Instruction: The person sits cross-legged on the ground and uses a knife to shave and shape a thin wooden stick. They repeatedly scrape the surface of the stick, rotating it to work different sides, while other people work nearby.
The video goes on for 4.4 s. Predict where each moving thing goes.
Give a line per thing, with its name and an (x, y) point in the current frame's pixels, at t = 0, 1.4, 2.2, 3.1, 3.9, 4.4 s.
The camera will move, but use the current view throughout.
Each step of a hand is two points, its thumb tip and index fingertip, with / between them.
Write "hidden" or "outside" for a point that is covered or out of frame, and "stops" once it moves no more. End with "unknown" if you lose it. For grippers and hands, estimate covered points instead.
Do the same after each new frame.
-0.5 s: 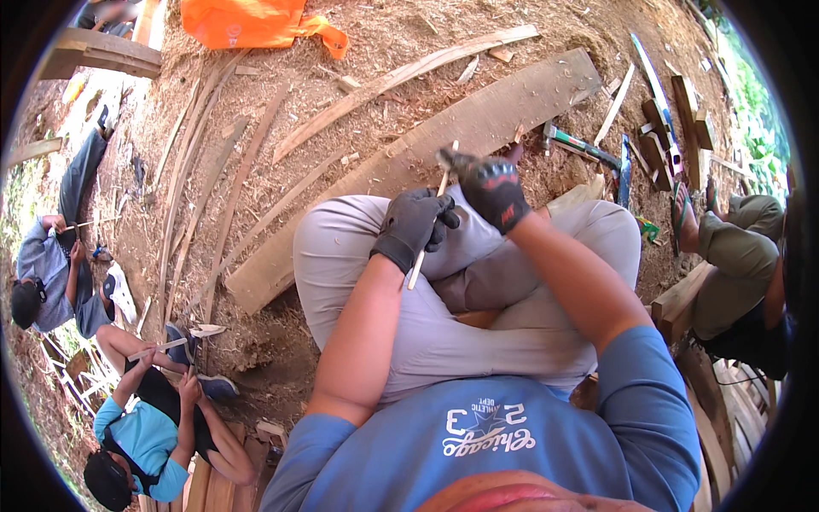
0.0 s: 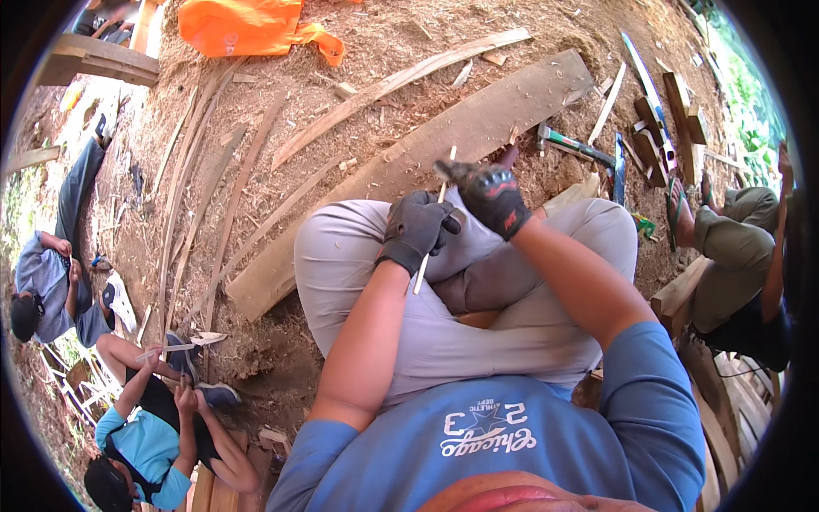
thin wooden stick: (435, 219) (439, 225) (451, 163) (449, 156) (449, 167) (444, 162)
small piece of brown sandpaper: (447, 169) (460, 155) (532, 94) (458, 127) (500, 117) (448, 138)
left hand: (448, 204)/(446, 217) (451, 200)/(448, 213) (449, 174)/(451, 172) (451, 165)/(451, 168) (454, 176)/(451, 189) (438, 173)/(450, 178)
right hand: (462, 172)/(448, 160) (470, 175)/(453, 158) (525, 100)/(517, 95) (463, 132)/(448, 132) (498, 109)/(497, 118) (467, 158)/(443, 134)

